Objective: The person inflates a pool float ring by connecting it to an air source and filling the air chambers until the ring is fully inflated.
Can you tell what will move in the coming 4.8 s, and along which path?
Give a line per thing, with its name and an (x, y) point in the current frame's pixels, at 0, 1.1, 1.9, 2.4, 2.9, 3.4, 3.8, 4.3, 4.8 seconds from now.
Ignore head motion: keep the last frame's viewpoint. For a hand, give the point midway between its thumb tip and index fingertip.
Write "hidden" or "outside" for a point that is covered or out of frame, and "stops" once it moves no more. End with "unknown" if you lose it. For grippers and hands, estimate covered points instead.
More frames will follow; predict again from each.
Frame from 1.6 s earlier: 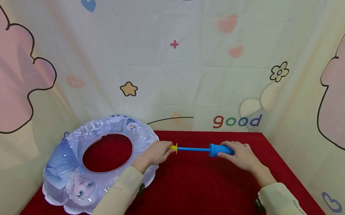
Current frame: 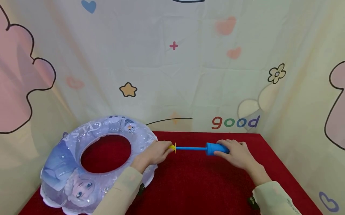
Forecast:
blue hand air pump with yellow nozzle: (211, 149) (205, 148) (187, 146) (201, 147) (208, 145) (186, 142) (195, 143) (209, 140) (189, 142)
right hand: (214, 145) (210, 144) (187, 142) (205, 143) (211, 143) (186, 139) (197, 140) (213, 138) (190, 138)

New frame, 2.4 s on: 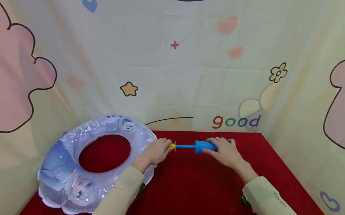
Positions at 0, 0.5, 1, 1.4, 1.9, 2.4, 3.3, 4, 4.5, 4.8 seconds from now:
blue hand air pump with yellow nozzle: (201, 147) (207, 146) (185, 142) (194, 143) (208, 141) (188, 142) (210, 143) (188, 144) (195, 142) (207, 143)
right hand: (204, 143) (211, 143) (185, 139) (197, 140) (213, 138) (189, 138) (214, 140) (189, 140) (199, 139) (211, 140)

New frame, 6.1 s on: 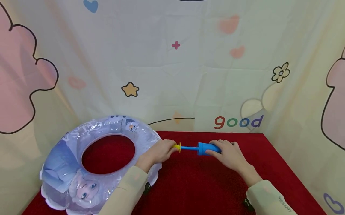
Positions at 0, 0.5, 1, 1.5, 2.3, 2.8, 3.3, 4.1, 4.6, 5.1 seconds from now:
blue hand air pump with yellow nozzle: (204, 149) (215, 148) (189, 147) (204, 148) (196, 147) (194, 148) (213, 149) (190, 148) (201, 148) (216, 148)
right hand: (207, 145) (218, 145) (190, 143) (207, 145) (200, 143) (197, 144) (219, 145) (191, 145) (204, 145) (221, 146)

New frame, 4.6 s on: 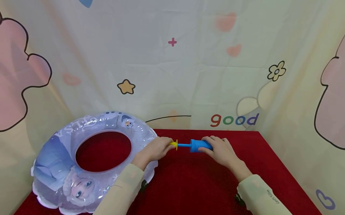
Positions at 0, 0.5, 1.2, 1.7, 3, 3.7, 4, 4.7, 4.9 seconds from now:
blue hand air pump with yellow nozzle: (197, 146) (212, 146) (186, 143) (195, 144) (188, 146) (209, 146) (214, 145) (188, 141) (191, 141)
right hand: (200, 143) (217, 143) (188, 140) (198, 142) (189, 142) (214, 143) (221, 142) (190, 138) (194, 138)

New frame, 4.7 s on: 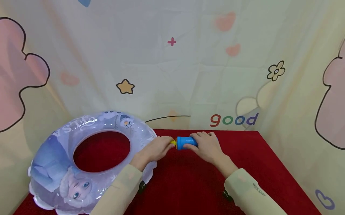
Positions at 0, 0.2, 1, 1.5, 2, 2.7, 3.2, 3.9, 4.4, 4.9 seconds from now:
blue hand air pump with yellow nozzle: (186, 143) (190, 142) (213, 145) (189, 144) (190, 145) (208, 147) (208, 145) (189, 145) (208, 145) (210, 145)
right hand: (188, 139) (192, 139) (218, 141) (191, 141) (193, 142) (213, 143) (212, 141) (192, 142) (213, 143) (214, 142)

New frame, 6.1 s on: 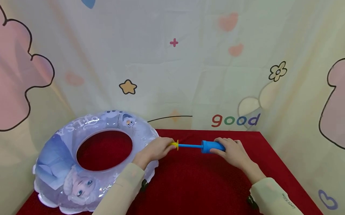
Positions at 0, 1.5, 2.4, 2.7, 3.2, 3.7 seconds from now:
blue hand air pump with yellow nozzle: (206, 147) (196, 144) (202, 143) (187, 142) (199, 143) (214, 143)
right hand: (211, 144) (199, 141) (205, 140) (190, 139) (203, 140) (218, 140)

